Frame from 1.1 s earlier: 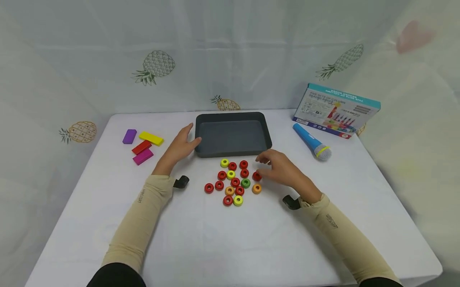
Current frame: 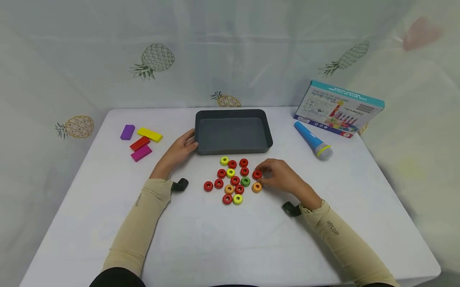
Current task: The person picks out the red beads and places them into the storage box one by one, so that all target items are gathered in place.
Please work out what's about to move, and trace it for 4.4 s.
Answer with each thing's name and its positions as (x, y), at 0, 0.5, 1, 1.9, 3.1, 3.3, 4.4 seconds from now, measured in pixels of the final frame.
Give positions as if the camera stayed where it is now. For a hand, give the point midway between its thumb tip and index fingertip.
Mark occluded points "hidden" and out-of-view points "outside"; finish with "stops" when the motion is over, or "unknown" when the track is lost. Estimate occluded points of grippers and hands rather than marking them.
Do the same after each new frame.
red ring bead: (257, 175) (256, 173) (254, 158) (253, 138) (251, 143) stops
right hand: (258, 178) (258, 176) (255, 160) (255, 139) (254, 143) (253, 143) (249, 142)

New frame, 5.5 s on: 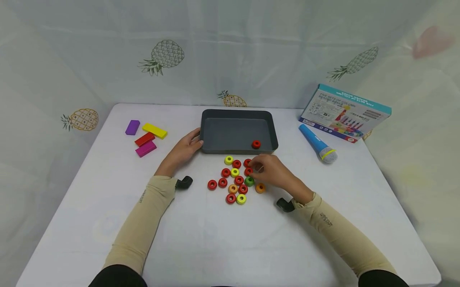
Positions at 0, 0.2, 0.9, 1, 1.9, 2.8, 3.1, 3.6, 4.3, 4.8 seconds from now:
red ring bead: (248, 171) (248, 171) (248, 172) (248, 172) (252, 162) (252, 145) (251, 142) (250, 143) stops
right hand: (250, 173) (250, 173) (249, 174) (249, 174) (253, 165) (254, 147) (252, 144) stops

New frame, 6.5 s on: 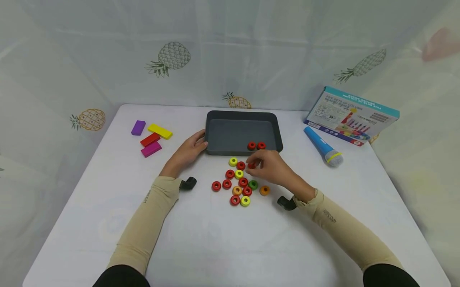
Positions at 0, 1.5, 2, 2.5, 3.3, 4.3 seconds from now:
red ring bead: (243, 183) (242, 182) (243, 180) (245, 174) (253, 153) (256, 136)
right hand: (248, 170) (242, 186) (242, 184) (245, 177) (253, 155) (256, 137)

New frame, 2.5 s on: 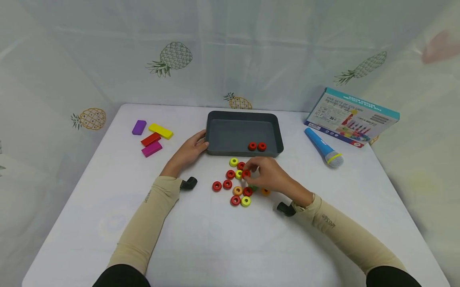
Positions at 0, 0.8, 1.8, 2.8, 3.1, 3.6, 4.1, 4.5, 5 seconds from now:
red ring bead: (246, 174) (253, 154) (257, 137) stops
right hand: (246, 177) (254, 156) (257, 137) (260, 137) (260, 137) (262, 136) (262, 136) (259, 143) (255, 157)

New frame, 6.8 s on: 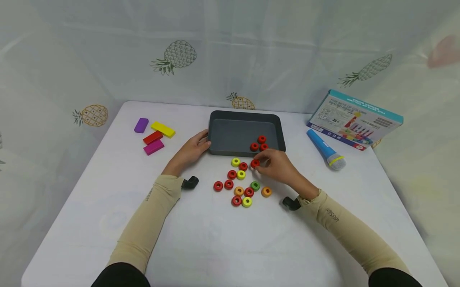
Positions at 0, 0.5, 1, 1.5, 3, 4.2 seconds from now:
red ring bead: (254, 163) (254, 158) (254, 148) (254, 142) stops
right hand: (257, 166) (256, 161) (256, 149) (256, 142) (255, 137) (259, 138)

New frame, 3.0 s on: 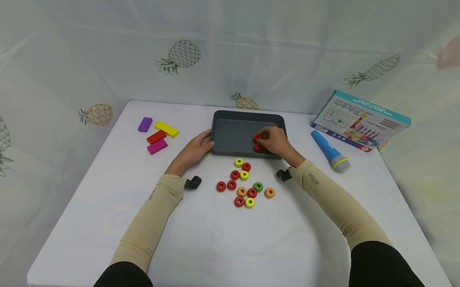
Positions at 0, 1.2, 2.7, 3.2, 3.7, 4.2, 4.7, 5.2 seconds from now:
right hand: (259, 138) (262, 138) (252, 182) (250, 193) (252, 196) (252, 197) (251, 197) (251, 193)

